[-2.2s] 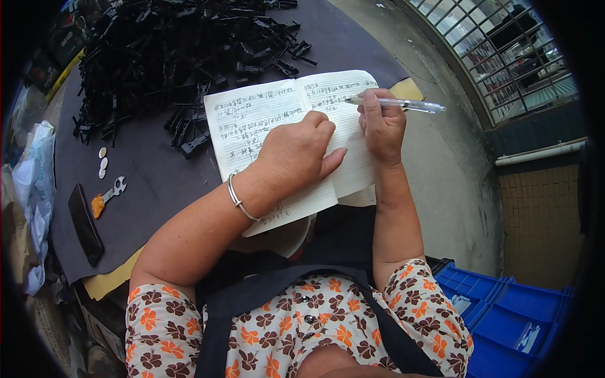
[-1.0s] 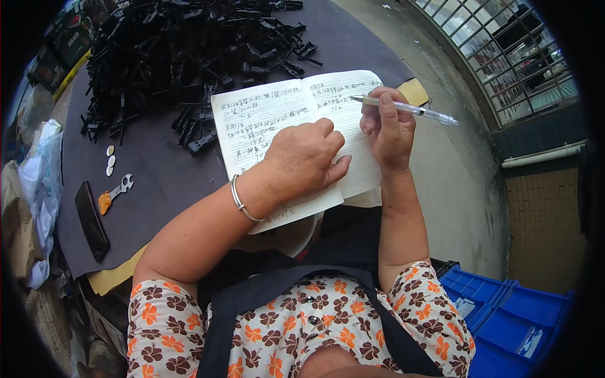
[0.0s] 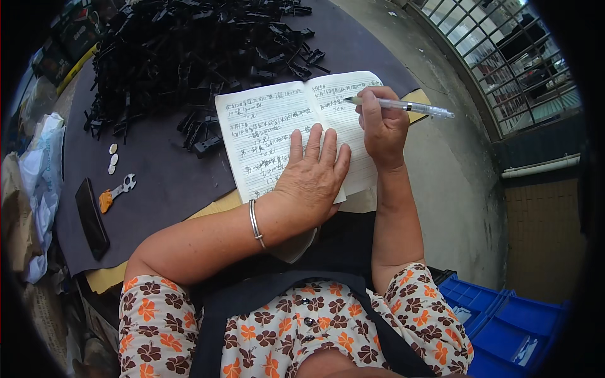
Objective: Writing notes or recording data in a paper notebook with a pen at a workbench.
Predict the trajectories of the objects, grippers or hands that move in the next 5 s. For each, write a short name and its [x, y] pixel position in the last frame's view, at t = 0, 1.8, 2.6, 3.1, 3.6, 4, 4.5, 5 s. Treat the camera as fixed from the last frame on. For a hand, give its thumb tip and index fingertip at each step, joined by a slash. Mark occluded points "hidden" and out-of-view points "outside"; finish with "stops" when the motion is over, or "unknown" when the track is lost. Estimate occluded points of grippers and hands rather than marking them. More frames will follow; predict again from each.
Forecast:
clear plastic pen: [398, 105] [411, 106] [413, 107] [413, 108] [390, 110] [377, 108] [370, 105] [371, 104]
right hand: [367, 93]/[361, 94] [388, 92]/[378, 98] [395, 93]/[383, 96] [396, 92]/[385, 98] [358, 102]/[354, 103] [343, 108]/[342, 109] [337, 109]/[338, 108] [337, 109]/[340, 110]

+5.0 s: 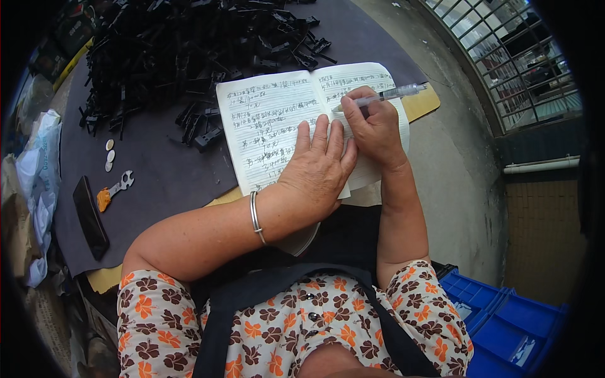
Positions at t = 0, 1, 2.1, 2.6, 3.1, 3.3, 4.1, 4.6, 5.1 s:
clear plastic pen: [380, 97] [388, 97] [386, 95] [387, 96] [387, 96] [388, 95] [396, 96] [392, 97] [391, 97]
right hand: [345, 101]/[347, 102] [352, 97]/[352, 102] [354, 96]/[354, 101] [354, 96]/[354, 101] [355, 95]/[355, 101] [356, 94]/[356, 99] [363, 93]/[361, 97] [358, 95]/[358, 99] [357, 96]/[358, 99]

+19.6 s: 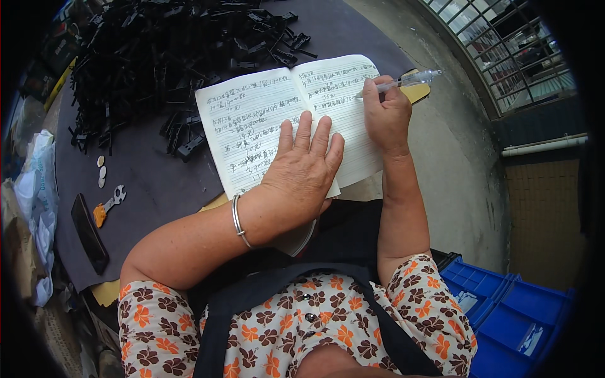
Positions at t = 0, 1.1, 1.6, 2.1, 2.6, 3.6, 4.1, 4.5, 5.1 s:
left hand: [328, 192]/[335, 135] [314, 191]/[333, 141] [316, 188]/[333, 142] [317, 184]/[333, 143] stops

